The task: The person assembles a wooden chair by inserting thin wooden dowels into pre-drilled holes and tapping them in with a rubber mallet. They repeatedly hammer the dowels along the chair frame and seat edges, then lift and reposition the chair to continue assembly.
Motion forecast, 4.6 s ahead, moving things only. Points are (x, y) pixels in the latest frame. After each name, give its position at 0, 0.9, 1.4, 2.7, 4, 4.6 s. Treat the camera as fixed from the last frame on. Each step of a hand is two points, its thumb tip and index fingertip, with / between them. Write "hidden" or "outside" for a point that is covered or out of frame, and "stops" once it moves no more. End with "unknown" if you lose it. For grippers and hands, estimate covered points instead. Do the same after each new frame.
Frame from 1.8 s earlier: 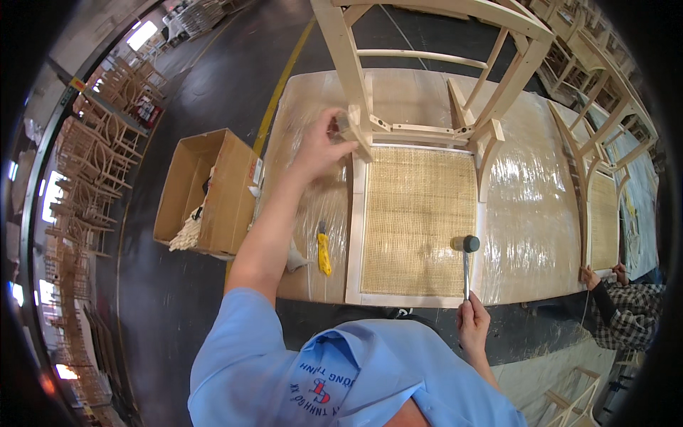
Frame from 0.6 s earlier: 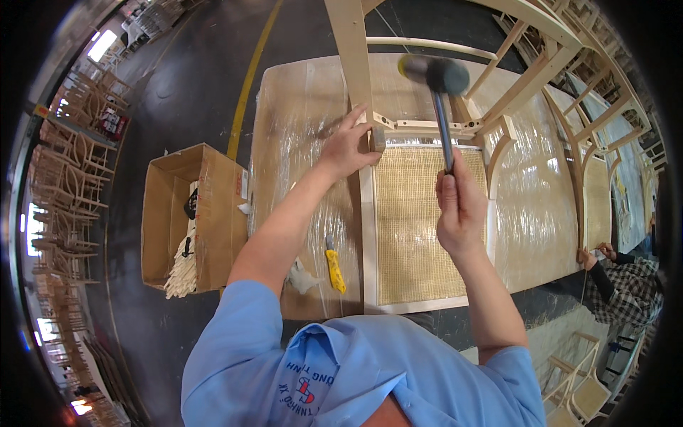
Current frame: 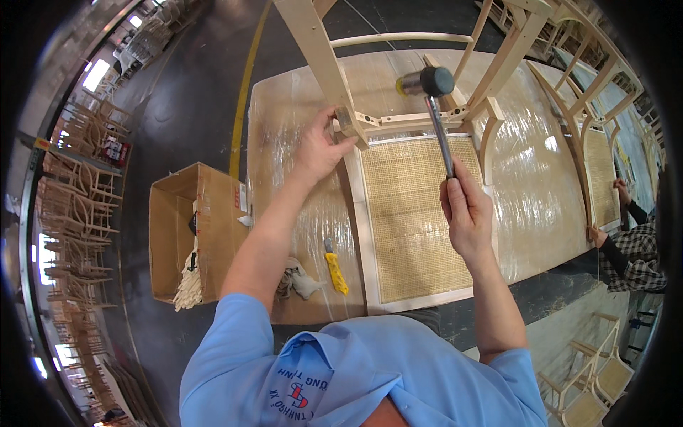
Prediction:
rubber mallet: (439, 128) (407, 144) (397, 189) (402, 222) (449, 221) (390, 128)
small wooden block: (346, 122) (360, 161) (373, 175) (360, 197) (340, 123) (350, 134)
left hand: (358, 138)/(344, 111) (365, 179)/(354, 149) (373, 190)/(364, 161) (373, 219)/(367, 189) (351, 140)/(340, 106) (352, 150)/(344, 120)
right hand: (448, 182)/(445, 156) (419, 198)/(413, 165) (422, 224)/(414, 195) (417, 266)/(414, 236) (447, 266)/(452, 240) (406, 177)/(404, 142)

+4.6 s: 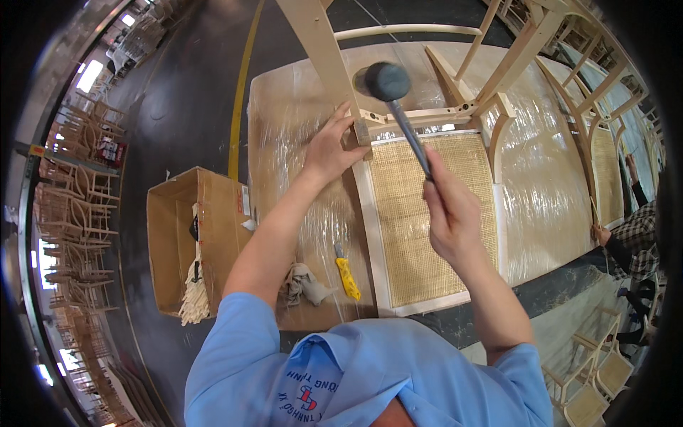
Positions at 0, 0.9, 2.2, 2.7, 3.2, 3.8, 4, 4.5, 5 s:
rubber mallet: (408, 130) (434, 155) (420, 317) (419, 343) (390, 299) (351, 232) stops
small wooden block: (361, 133) (370, 166) (387, 284) (386, 313) (309, 252) (321, 227) stops
yellow utility knife: (347, 275) (347, 275) (347, 275) (347, 275) (347, 275) (350, 258) (346, 260) (310, 280) (350, 291)
left hand: (364, 151)/(355, 119) (373, 181)/(364, 145) (398, 296)/(394, 269) (399, 319)/(394, 297) (323, 241)/(313, 230) (321, 270)/(318, 259) (312, 271)/(309, 259) (285, 276)/(281, 268) (281, 270)/(280, 267)
right hand: (427, 185)/(427, 149) (448, 208)/(447, 175) (439, 338)/(437, 319) (433, 360)/(433, 347) (411, 323)/(410, 305) (347, 282)/(353, 263) (342, 282)/(347, 263) (322, 291)/(311, 270) (363, 301)/(355, 277)

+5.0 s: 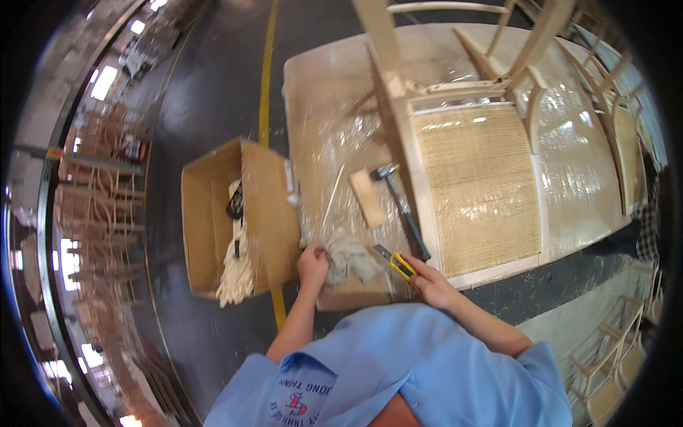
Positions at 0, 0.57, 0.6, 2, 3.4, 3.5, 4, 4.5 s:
yellow utility knife: (399, 264) (442, 154) (438, 149) (421, 139) (436, 149) (430, 144) (422, 142) (420, 144)
left hand: (321, 250)/(320, 247) (388, 127)/(386, 125) (391, 128)/(388, 125) (397, 138)/(398, 130) (403, 136)/(399, 131) (402, 138)/(398, 131) stops
right hand: (411, 275)/(401, 250) (440, 186)/(445, 161) (438, 183)/(442, 158) (422, 178)/(427, 149) (434, 185)/(439, 158) (431, 177)/(434, 152) (424, 174)/(426, 150) (420, 178)/(424, 151)

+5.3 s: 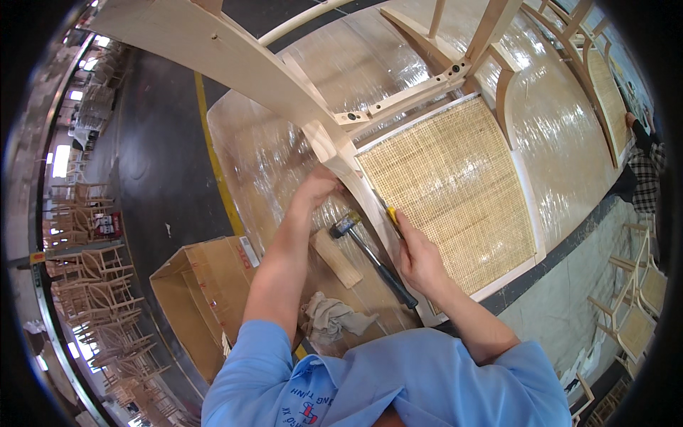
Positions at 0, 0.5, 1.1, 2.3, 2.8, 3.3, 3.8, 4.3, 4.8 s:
yellow utility knife: (392, 213) (406, 230) (368, 303) (367, 297) stops
long thin wooden strip: hidden hidden hidden hidden (227, 388) (392, 354) (411, 354) (456, 352) (485, 339)
left hand: (356, 172)/(353, 161) (324, 163)/(328, 162) (307, 307)/(297, 301) (225, 360)/(222, 356) outside (351, 394)/(349, 386) (374, 378)/(374, 369) (413, 379)/(413, 370) (483, 350)/(491, 336)
right hand: (402, 243)/(400, 210) (414, 255)/(415, 225) (379, 313)/(364, 290) (459, 309)/(451, 297) (472, 316)/(463, 311) (419, 330)/(413, 330) (455, 325)/(448, 314) (503, 316)/(492, 317) (519, 301)/(510, 304)

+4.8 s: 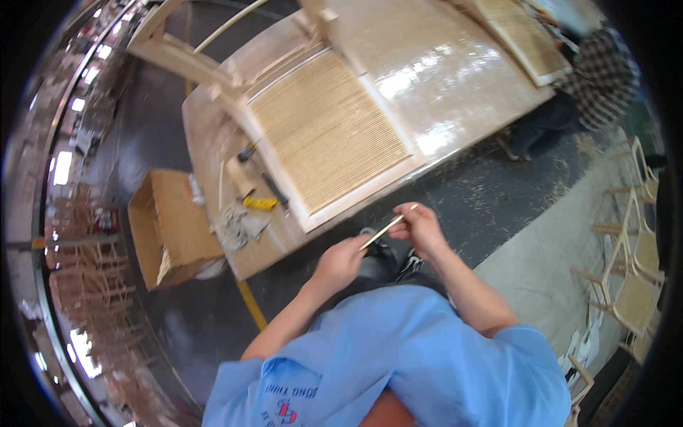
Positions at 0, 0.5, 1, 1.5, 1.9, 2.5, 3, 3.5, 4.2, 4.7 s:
yellow utility knife: (258, 203) (258, 203) (258, 203) (254, 200) (270, 212) (290, 166) (277, 202) (279, 215) (281, 230) (282, 239)
long thin wooden strip: (368, 243) (365, 224) (281, 248) (307, 339) (334, 326) (320, 297) (376, 316) (388, 315) (396, 315) (395, 314)
left hand: (363, 252)/(370, 236) (377, 219)/(387, 205) (287, 263)/(280, 249) (317, 342)/(305, 339) (344, 327)/(329, 327) (329, 298)/(316, 300) (383, 313)/(373, 318) (395, 313)/(386, 318) stops
right hand: (406, 205)/(397, 209) (426, 196)/(417, 196) (346, 192)/(343, 193) (267, 201)/(258, 191) (274, 202)/(262, 208) (301, 164)/(291, 160) (268, 208)/(272, 202) (281, 227)/(286, 218) (286, 242)/(291, 231) (290, 250)/(293, 239)

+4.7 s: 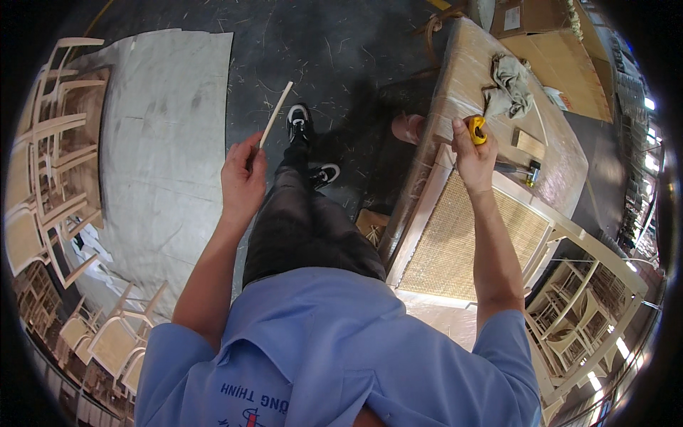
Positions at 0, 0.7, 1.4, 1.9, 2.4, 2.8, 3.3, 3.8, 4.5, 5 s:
yellow utility knife: (476, 131) (535, 161) (517, 171) (527, 134) stops
long thin wooden strip: (261, 144) (261, 135) (350, 18) (462, 28) (423, 183) (394, 214) (411, 230) (408, 226) (406, 227) (406, 234)
left hand: (259, 153)/(260, 134) (259, 144)/(259, 128) (370, 20)/(379, 12) (461, 31)/(477, 35) (417, 187)/(428, 203) (386, 212)/(391, 227) (405, 226)/(404, 245) (404, 222)/(403, 241) (403, 219)/(398, 239) (400, 229)/(396, 249)
right hand: (456, 119)/(458, 131) (518, 136)/(520, 136) (532, 172)/(522, 169) (512, 161)/(531, 147) (430, 246)/(430, 234) (380, 269)/(384, 261) (363, 263)/(363, 261) (364, 262)/(364, 260) (384, 264)/(371, 274) (390, 265)/(374, 273)

